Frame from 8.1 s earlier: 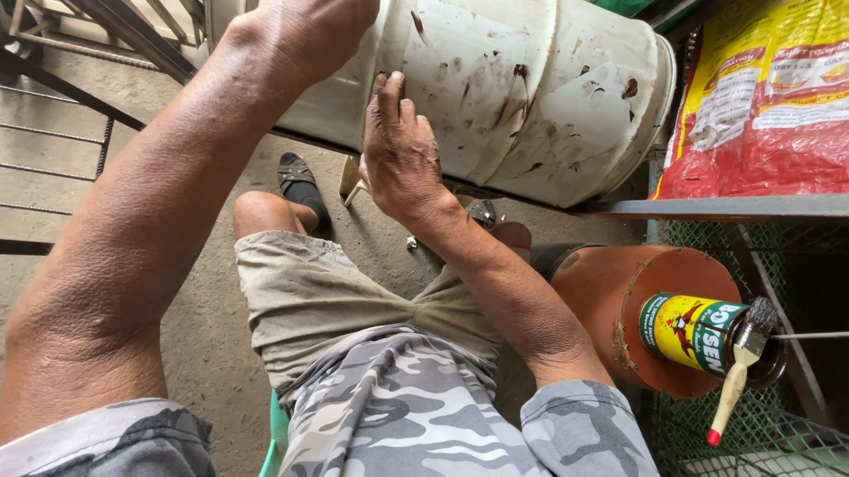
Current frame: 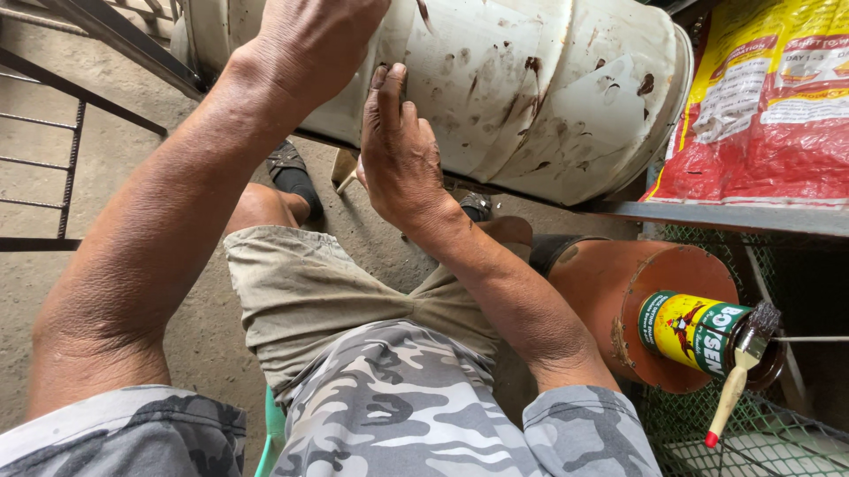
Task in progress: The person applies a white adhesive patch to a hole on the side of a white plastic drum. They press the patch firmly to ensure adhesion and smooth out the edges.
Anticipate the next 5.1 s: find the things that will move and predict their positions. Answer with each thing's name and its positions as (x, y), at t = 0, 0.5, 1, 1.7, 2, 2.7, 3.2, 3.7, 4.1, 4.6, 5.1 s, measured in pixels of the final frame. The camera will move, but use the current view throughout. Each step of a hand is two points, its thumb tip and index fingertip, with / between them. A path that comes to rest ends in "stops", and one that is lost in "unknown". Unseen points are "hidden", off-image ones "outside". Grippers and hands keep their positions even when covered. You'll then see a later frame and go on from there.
right hand: (377, 152)/(385, 71) (373, 153)/(383, 71) (379, 154)/(382, 72) (360, 48)/(348, 12) outside outside outside outside outside outside outside

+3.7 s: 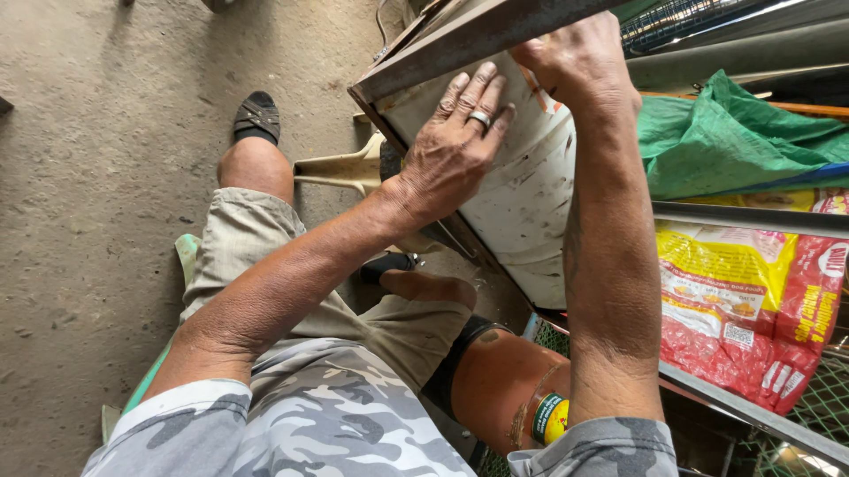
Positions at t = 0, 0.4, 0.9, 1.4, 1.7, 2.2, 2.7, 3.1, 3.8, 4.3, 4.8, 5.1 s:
left hand: (482, 142)/(507, 106) (479, 139)/(507, 102) (476, 141)/(505, 102) (476, 135)/(506, 101) (477, 137)/(506, 103) (474, 139)/(505, 104) (478, 135)/(506, 102) (480, 138)/(506, 106) (480, 137)/(509, 104) (481, 140)/(509, 107) (468, 130)/(490, 109) (484, 81)/(510, 56)
right hand: (527, 38)/(533, 39) (519, 37)/(531, 37) (513, 45)/(534, 17) (527, 34)/(536, 5) (517, 42)/(532, 11) (524, 39)/(535, 15) (526, 30)/(533, 15) (524, 45)/(534, 17) (525, 40)/(538, 16) (534, 39)/(538, 29) (545, 103)/(549, 76) (496, 183)/(521, 140)

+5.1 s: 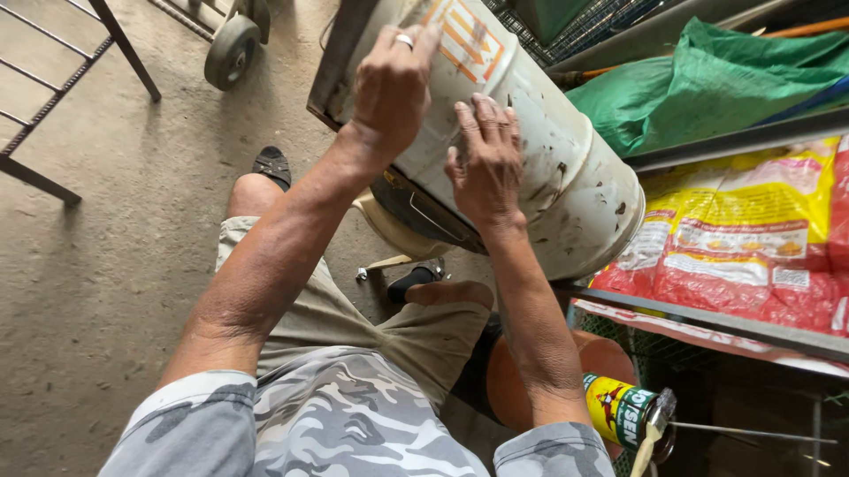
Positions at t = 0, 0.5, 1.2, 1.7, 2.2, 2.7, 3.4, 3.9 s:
left hand: (416, 55)/(431, 25) (417, 22)/(433, 5) (467, 6)/(475, 2) (510, 28)/(537, 15) (522, 31)/(542, 22) (527, 24)/(542, 16) (544, 20)/(536, 26) (517, 25)/(531, 24)
right hand: (456, 149)/(465, 102) (450, 150)/(468, 95) (448, 149)/(477, 92) (442, 151)/(479, 92) (436, 152)/(475, 93) stops

